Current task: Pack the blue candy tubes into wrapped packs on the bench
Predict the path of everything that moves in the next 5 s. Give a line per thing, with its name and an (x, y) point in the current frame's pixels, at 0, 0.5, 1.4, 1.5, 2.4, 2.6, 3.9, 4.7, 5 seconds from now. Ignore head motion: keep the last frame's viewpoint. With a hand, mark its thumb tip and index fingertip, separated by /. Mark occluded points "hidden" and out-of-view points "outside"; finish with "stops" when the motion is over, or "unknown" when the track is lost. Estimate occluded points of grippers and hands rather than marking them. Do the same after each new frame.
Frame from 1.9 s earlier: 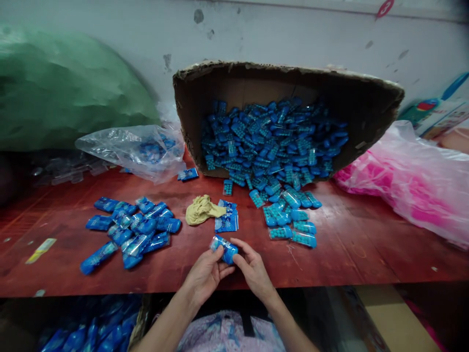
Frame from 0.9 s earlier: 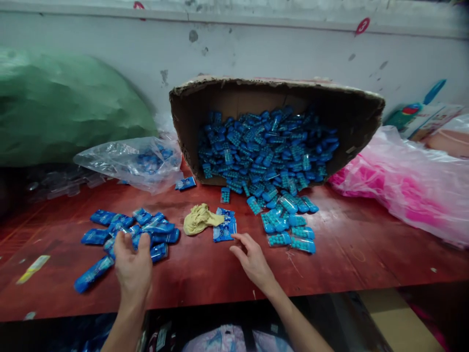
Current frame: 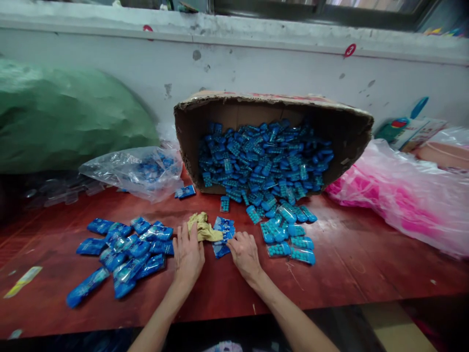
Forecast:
blue candy tube: (254, 214) (254, 214) (252, 209) (249, 211) (237, 258) (238, 258) (230, 269) (225, 264) (222, 268)
blue printed wrapper sleeve: (222, 248) (222, 255) (222, 255) (221, 258) (213, 258) (214, 257) (225, 266) (223, 263) (220, 266)
left hand: (200, 240)/(197, 224) (222, 256)/(223, 257) (219, 253)/(218, 260) (218, 254)/(218, 262) (211, 253)/(213, 257) (213, 255)/(213, 256) (226, 265)/(231, 265) (223, 258)/(219, 252) (211, 253)/(212, 252)
right hand: (229, 242)/(228, 247) (226, 256)/(224, 246) (247, 217)/(248, 204) (246, 214)/(246, 202) (241, 250)/(239, 246) (241, 251)/(241, 248) (233, 280)/(226, 254) (232, 271)/(232, 258) (227, 276)/(227, 264)

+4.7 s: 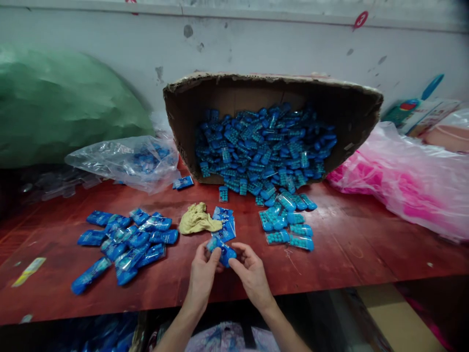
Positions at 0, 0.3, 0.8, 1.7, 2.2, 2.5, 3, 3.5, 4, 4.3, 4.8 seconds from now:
left hand: (221, 247)/(218, 241) (209, 242)/(211, 241) (222, 251)/(224, 249) (225, 252)/(227, 253) (216, 244)/(217, 247) (219, 247)/(221, 250) (217, 260)/(224, 243) (226, 254)/(224, 253) (224, 256)/(228, 249) stops
right hand: (231, 259)/(230, 246) (225, 264)/(225, 253) (226, 272)/(220, 262) (232, 260)/(229, 247) (227, 265)/(223, 252) (228, 268)/(221, 255) (223, 276)/(224, 245) (229, 271)/(232, 242) (230, 268)/(230, 244) (227, 270)/(230, 246) (231, 263)/(228, 244)

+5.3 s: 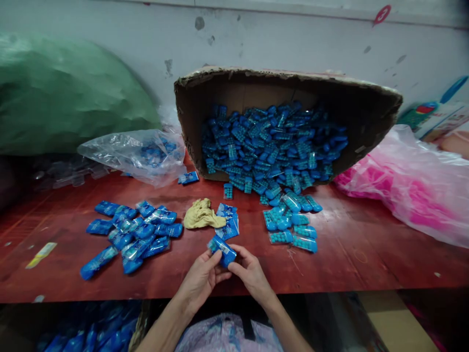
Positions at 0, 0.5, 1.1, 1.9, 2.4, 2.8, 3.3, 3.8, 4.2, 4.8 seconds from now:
blue candy tube: (223, 252) (223, 254) (147, 210) (148, 189) stops
blue printed wrapper sleeve: (222, 251) (223, 253) (147, 210) (148, 189) stops
blue printed wrapper sleeve: hidden hidden hidden hidden (224, 239) (226, 240) (227, 238) (218, 249) (221, 243) (221, 246)
crumpled yellow cloth: (202, 215) (202, 215) (202, 215) (204, 202) (207, 206) (204, 205) (204, 211) stops
left hand: (225, 252)/(227, 248) (228, 255)/(230, 248) (149, 212)/(129, 205) (196, 204)/(196, 195) (204, 215)/(195, 202) (203, 214)/(203, 200) (209, 232)/(202, 223) (224, 247)/(218, 249) (229, 239)/(226, 241) (220, 243)/(221, 249)
right hand: (228, 264)/(226, 246) (226, 270)/(228, 244) (227, 246)/(223, 234) (214, 203)/(211, 199) (226, 231)/(225, 214) (212, 209)/(210, 209) (234, 238)/(231, 238) (229, 247)/(226, 246) (234, 237)/(231, 248) (266, 225)/(265, 214)

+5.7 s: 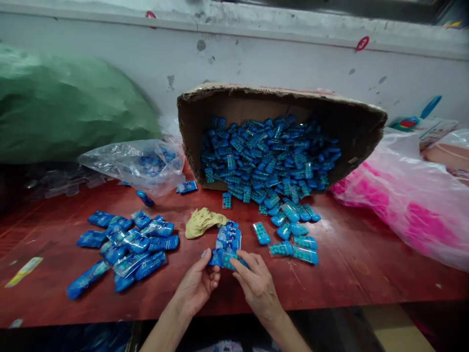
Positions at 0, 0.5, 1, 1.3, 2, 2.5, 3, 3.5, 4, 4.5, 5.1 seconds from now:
blue candy tube: (236, 262) (226, 264) (228, 275) (230, 276) (127, 225) (126, 210) stops
blue printed wrapper sleeve: (221, 258) (217, 258) (224, 266) (227, 270) (126, 225) (126, 210) stops
left hand: (213, 252)/(213, 259) (221, 255)/(222, 255) (226, 268)/(232, 262) (232, 272)/(235, 265) (140, 239)/(136, 235) (217, 255)/(214, 251) (209, 246)/(207, 243) (214, 247)/(208, 242) (216, 245)/(217, 242) (233, 283)/(229, 283) (232, 312)/(225, 304)
right hand: (240, 270)/(230, 260) (230, 276)/(224, 257) (231, 302)/(229, 248) (233, 297)/(230, 249) (236, 256)/(233, 240) (232, 250)/(230, 247) (231, 248)/(231, 248) (235, 245)/(234, 232) (241, 236)/(242, 240) (247, 291)/(228, 287) (247, 305)/(226, 318)

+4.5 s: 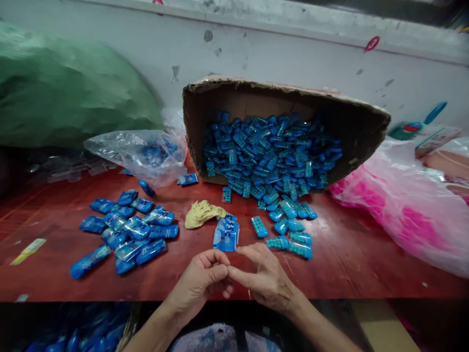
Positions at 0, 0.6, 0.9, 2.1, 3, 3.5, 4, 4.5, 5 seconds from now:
left hand: (231, 269)/(227, 269) (228, 295)/(222, 288) (227, 281)/(229, 285) (231, 291)/(242, 291) (230, 296)/(238, 302) (230, 301)/(239, 294) (231, 305)/(246, 299) (231, 292)/(240, 296) (235, 292)/(230, 290)
right hand: (243, 277)/(226, 273) (243, 290)/(223, 299) (244, 305)/(229, 287) (244, 297)/(235, 297) (241, 305)/(232, 300) (238, 307)/(230, 301) (241, 310)/(233, 307) (239, 309)/(229, 302) (239, 297)/(230, 294)

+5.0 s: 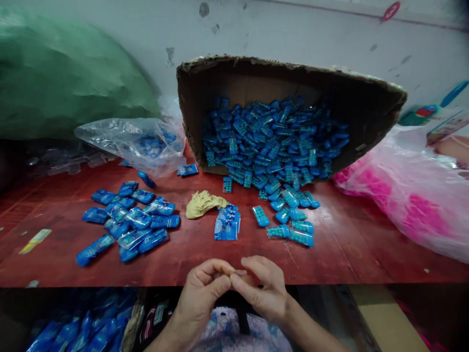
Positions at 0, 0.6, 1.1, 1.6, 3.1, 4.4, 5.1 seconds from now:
blue candy tube: (261, 216) (261, 216) (261, 216) (261, 216) (261, 216) (261, 216) (248, 228)
left hand: (235, 279)/(230, 276) (234, 277)/(228, 278) (206, 212)/(204, 198) (205, 204)/(207, 194) (218, 236)/(219, 226) (226, 230)/(227, 237) (216, 233)/(217, 240)
right hand: (240, 283)/(231, 280) (241, 290)/(226, 285) (215, 209)/(215, 204) (226, 227)/(223, 219) (234, 229)/(229, 228) (233, 228)/(230, 241) (245, 231)/(246, 218)

